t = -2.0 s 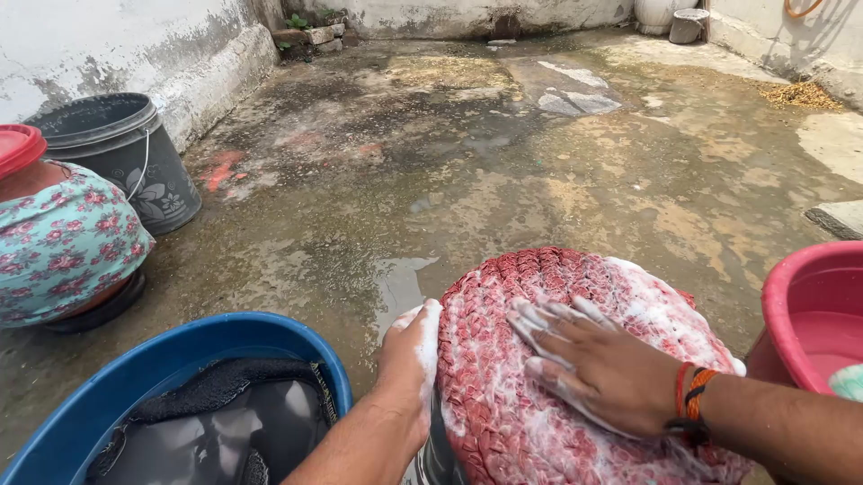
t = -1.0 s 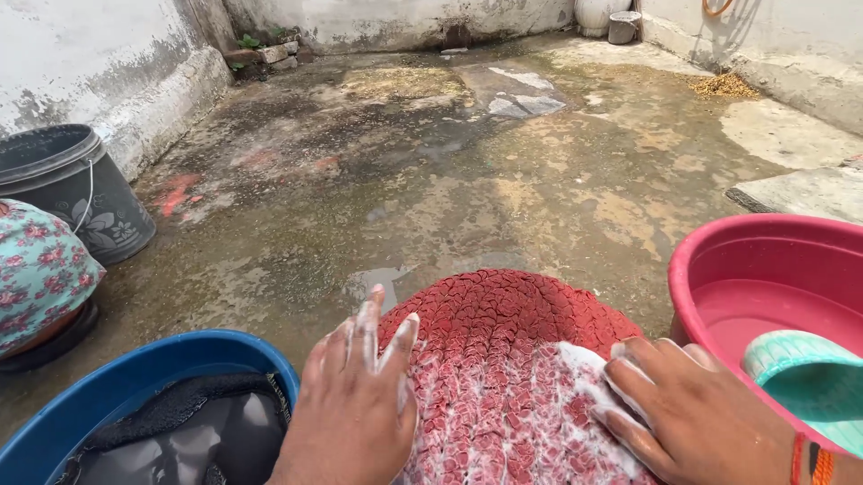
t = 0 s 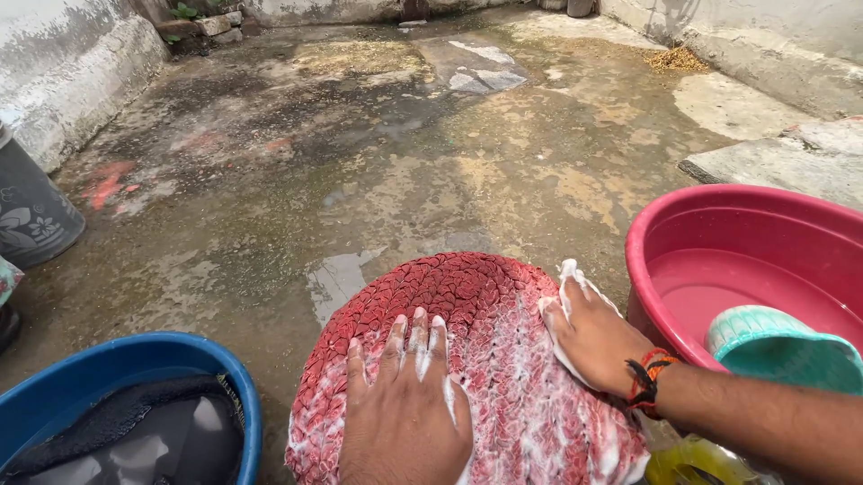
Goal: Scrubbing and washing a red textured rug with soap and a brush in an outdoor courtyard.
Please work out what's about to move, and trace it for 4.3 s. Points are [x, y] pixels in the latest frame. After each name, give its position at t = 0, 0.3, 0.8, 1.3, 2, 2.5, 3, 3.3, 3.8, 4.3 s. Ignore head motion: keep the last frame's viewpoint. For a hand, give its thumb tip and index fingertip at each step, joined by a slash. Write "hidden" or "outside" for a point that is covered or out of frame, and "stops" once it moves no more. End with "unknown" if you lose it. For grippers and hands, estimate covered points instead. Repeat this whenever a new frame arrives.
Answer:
red braided rug: [465, 384] [466, 382] [479, 370] [470, 390] [468, 401] [475, 384] [480, 382] [456, 369] [464, 355] [474, 386]
left hand: [449, 386]/[429, 322] [452, 378]/[429, 313] [450, 362]/[430, 303] [453, 347]/[418, 297] [454, 344]/[417, 289] [395, 319]/[319, 281] [357, 339]/[327, 311] [431, 397]/[402, 329] [443, 413]/[408, 335] [455, 411]/[431, 338]
right hand: [550, 318]/[566, 284] [547, 336]/[557, 298] [495, 412]/[500, 336] [472, 338]/[450, 281] [563, 353]/[605, 301] [560, 283]/[590, 236] [589, 265]/[571, 230] [525, 413]/[503, 339] [467, 324]/[453, 276] [523, 330]/[500, 277]

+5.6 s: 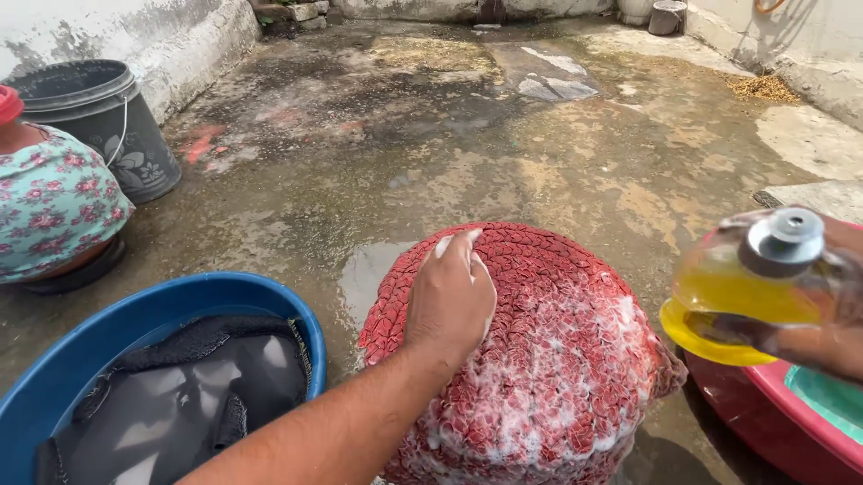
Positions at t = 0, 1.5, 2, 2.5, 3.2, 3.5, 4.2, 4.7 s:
red braided rug: [519, 350] [519, 350] [519, 350] [519, 350] [519, 350] [517, 347] [522, 333] [511, 332]
yellow liquid soap bottle: [748, 294] [472, 118] [674, 396] outside outside [748, 477] stops
left hand: [472, 259]/[467, 234] [423, 206]/[432, 239] [506, 285]/[479, 245] [515, 294]/[489, 250] [520, 296]/[497, 249] [484, 288]/[463, 243] [436, 283]/[417, 236] [529, 271]/[516, 229]
right hand: [777, 309]/[751, 239] [488, 192]/[481, 174] unknown

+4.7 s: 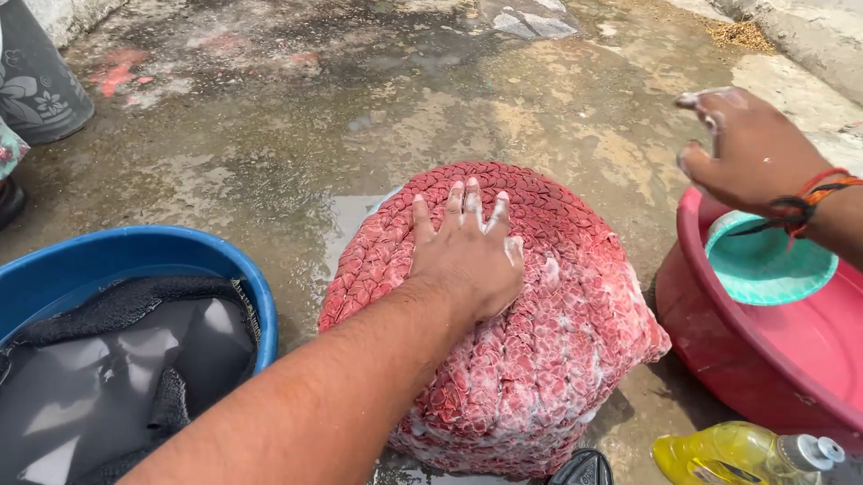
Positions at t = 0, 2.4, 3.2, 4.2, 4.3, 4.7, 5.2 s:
red braided rug: [492, 317] [511, 304] [507, 270] [512, 283] [514, 286] [521, 275] [508, 290]
teal and white plastic mug: [771, 259] [779, 295] [813, 212] stops
left hand: [512, 245]/[497, 196] [480, 247]/[481, 204] [439, 300]/[423, 262] [538, 313]/[519, 258] [476, 277]/[472, 227] [406, 216]/[394, 183] [434, 229]/[407, 195]
right hand: [675, 171]/[674, 117] [781, 214]/[775, 195] [423, 281]/[419, 210] [526, 229]/[512, 183] [524, 234]/[507, 185] [430, 350]/[415, 286] [505, 238]/[497, 207]

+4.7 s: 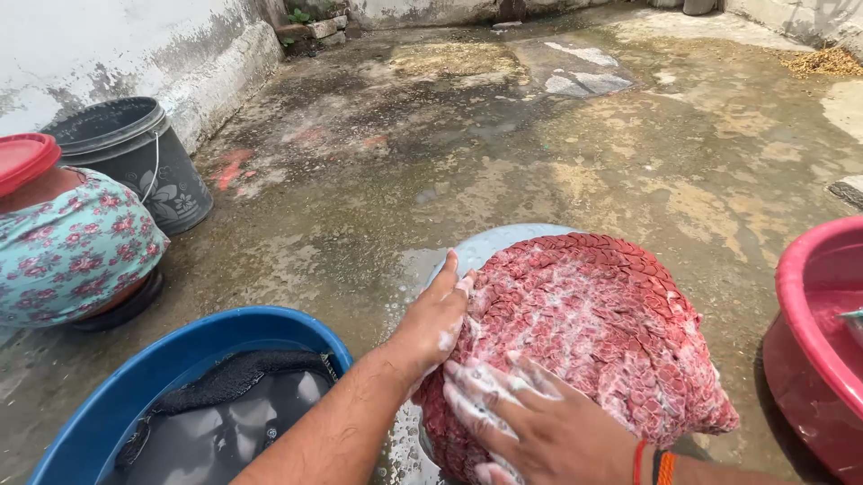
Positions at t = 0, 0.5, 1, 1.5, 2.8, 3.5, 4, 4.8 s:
red braided rug: [580, 350] [567, 364] [579, 369] [574, 348] [551, 350] [559, 415] [588, 410] [588, 410]
left hand: [462, 286]/[449, 252] [489, 302]/[462, 266] [484, 316]/[460, 274] [428, 248]/[418, 250] [514, 360]/[503, 303] [536, 310]/[522, 265] [572, 108]/[559, 61] [563, 132]/[537, 94]
right hand: [490, 425]/[473, 357] [561, 303]/[552, 270] [613, 269]/[656, 264] [641, 142]/[681, 141] [544, 328]/[543, 264] [574, 322]/[563, 268] [586, 152]/[575, 102] [578, 176]/[560, 104]

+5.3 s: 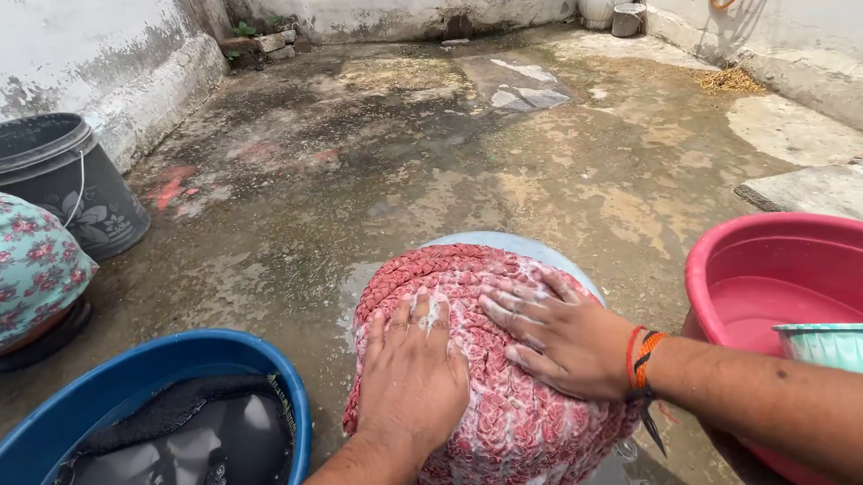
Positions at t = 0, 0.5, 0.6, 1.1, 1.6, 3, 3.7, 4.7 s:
red braided rug: [488, 364] [480, 340] [486, 345] [496, 357] [494, 357] [522, 333] [522, 355] [553, 385]
left hand: [450, 350]/[434, 300] [448, 339]/[432, 290] [451, 338]/[433, 291] [442, 317]/[413, 278] [409, 317]/[358, 286] [498, 386]/[489, 343] [498, 351]/[451, 301] [492, 319]/[491, 317]
right hand: [513, 353]/[486, 298] [501, 384]/[479, 320] [535, 307]/[528, 258] [535, 334]/[527, 283] [566, 281]/[555, 289] [455, 315]/[425, 289] [522, 303]/[538, 252] [603, 281]/[617, 297]

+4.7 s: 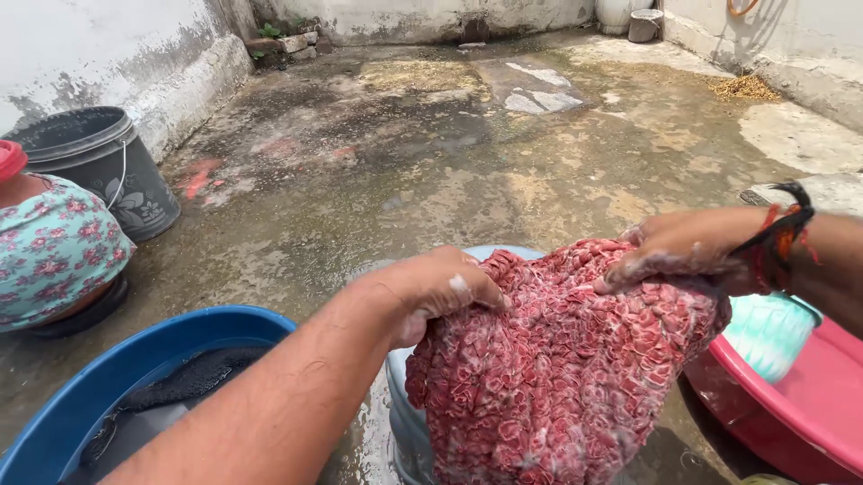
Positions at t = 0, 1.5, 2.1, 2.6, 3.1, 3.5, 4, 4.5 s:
red braided rug: [560, 361] [509, 344] [507, 335] [501, 344] [499, 350] [502, 344] stops
left hand: [505, 302]/[504, 302] [474, 344]/[456, 294] [474, 344]/[454, 295] [473, 340]/[457, 289] [475, 336]/[457, 286] [476, 333]/[457, 285] [476, 340]/[457, 289] [478, 342]/[463, 294]
right hand: [613, 274]/[627, 291] [515, 380]/[501, 319] [514, 383]/[494, 317] [522, 400]/[532, 325] [560, 336]/[581, 288] [514, 414]/[524, 338] [552, 329]/[584, 295] [527, 323]/[526, 274]

